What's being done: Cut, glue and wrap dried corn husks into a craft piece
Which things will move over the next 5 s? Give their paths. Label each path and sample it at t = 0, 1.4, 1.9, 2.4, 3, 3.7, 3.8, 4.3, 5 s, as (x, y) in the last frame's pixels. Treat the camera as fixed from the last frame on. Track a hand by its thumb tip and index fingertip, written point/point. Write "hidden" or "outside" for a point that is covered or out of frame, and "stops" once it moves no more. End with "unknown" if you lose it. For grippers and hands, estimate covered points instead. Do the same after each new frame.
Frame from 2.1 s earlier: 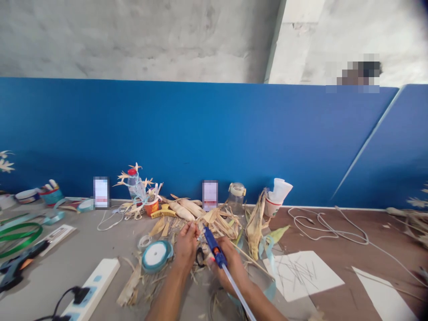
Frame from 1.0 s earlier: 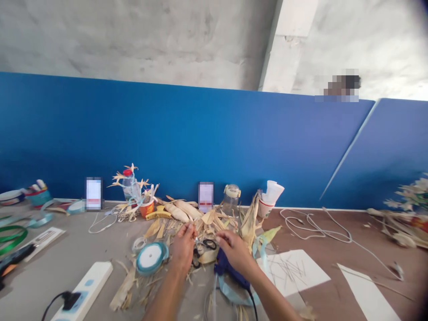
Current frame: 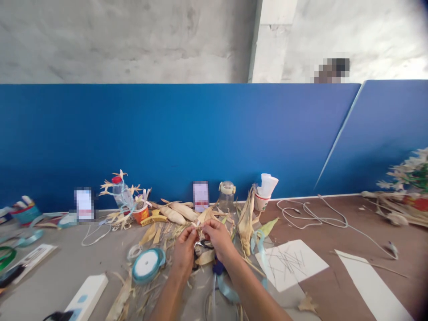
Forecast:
small corn husk craft piece: (199, 228) (201, 231) (194, 238) (196, 235) (199, 227) (201, 233) stops
right hand: (203, 227)/(204, 230) (203, 229)/(205, 231) (197, 233)/(198, 235) (196, 238)/(198, 232) (204, 222)/(206, 227) (204, 227)/(208, 229) (204, 227)/(207, 230) (205, 220)/(205, 229) (201, 225)/(204, 228)

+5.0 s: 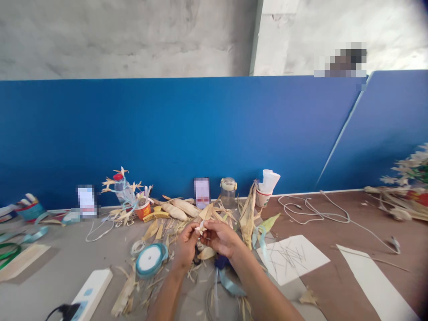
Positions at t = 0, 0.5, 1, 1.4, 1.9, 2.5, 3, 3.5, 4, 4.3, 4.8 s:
small corn husk craft piece: (201, 228) (203, 229) (203, 228) (200, 225) (199, 225) (200, 225) (199, 225) (196, 223) (192, 223) stops
right hand: (202, 221)/(206, 224) (204, 222)/(206, 226) (207, 218)/(208, 223) (209, 216)/(212, 222) (206, 218)/(207, 219) (204, 222)/(207, 214) (207, 221)/(210, 213) (201, 224)/(204, 215) (198, 229)/(202, 218) (198, 231)/(202, 219) (197, 234)/(200, 215)

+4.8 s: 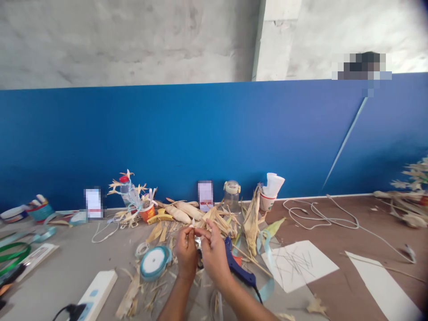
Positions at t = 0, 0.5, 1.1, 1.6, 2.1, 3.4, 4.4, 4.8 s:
blue hot glue gun: (233, 262) (233, 262) (233, 262) (233, 262) (233, 262) (228, 259) (213, 248) (208, 246)
right hand: (201, 237)/(204, 218) (205, 235)/(206, 215) (203, 236)/(205, 216) (203, 236)/(204, 217) (204, 235)/(205, 218) (235, 273)/(232, 256) (220, 267)/(217, 258) (211, 257)/(211, 254)

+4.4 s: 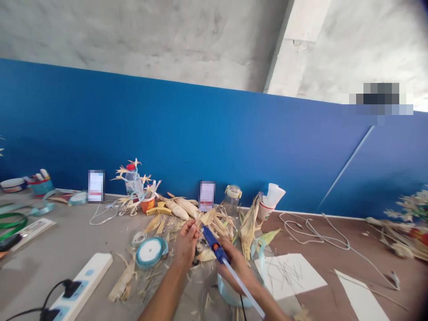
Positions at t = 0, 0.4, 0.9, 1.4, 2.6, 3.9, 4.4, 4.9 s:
blue hot glue gun: (214, 244) (209, 242) (210, 243) (210, 244) (208, 245) (218, 253) (217, 264) (217, 264)
left hand: (197, 224)/(195, 221) (198, 224)/(197, 222) (199, 224)/(198, 222) (198, 224)/(198, 222) (198, 224)/(198, 223) (196, 224)/(194, 222) (201, 226)/(199, 224) (205, 227)/(205, 227)
right hand: (216, 264)/(215, 255) (209, 254)/(208, 251) (209, 251)/(207, 249) (209, 253)/(207, 250) (209, 253)/(208, 253) (227, 267)/(223, 257) (209, 232)/(206, 231) (205, 228)/(205, 230)

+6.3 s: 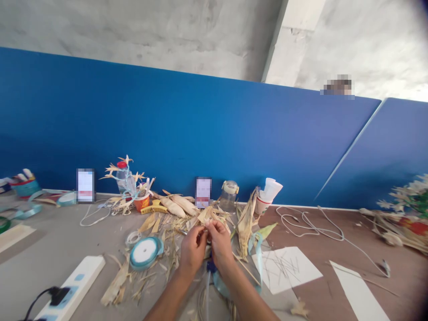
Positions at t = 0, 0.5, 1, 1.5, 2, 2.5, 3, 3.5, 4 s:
small corn husk craft piece: (205, 224) (209, 224) (202, 226) (197, 229) stops
left hand: (208, 234)/(208, 230) (201, 228)/(200, 226) (200, 227)/(198, 227) (191, 223)/(190, 221) (198, 225)/(193, 220) (198, 227)/(202, 221) (200, 228)/(202, 225) (200, 227)/(195, 216) (196, 227)/(194, 225)
right hand: (206, 222)/(208, 228) (218, 220)/(210, 218) (206, 223)/(207, 229) (204, 225)/(205, 234) (203, 225)/(205, 230) (203, 226)/(202, 231) (204, 225)/(205, 232) (205, 224)/(207, 230) (203, 227)/(204, 233)

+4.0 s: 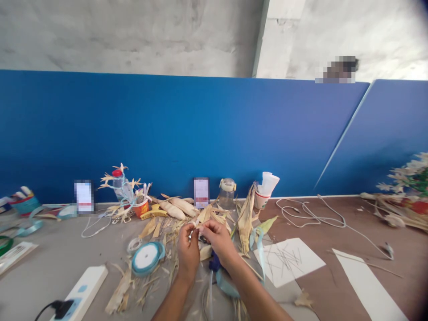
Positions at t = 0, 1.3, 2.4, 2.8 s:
small corn husk craft piece: (197, 227) (194, 226) (196, 225) (187, 221)
left hand: (195, 228)/(194, 226) (194, 227)/(197, 226) (198, 226)/(201, 226) (181, 219)/(185, 218)
right hand: (201, 228)/(202, 234) (201, 226)/(203, 236) (210, 223)/(210, 227) (211, 232)/(204, 230)

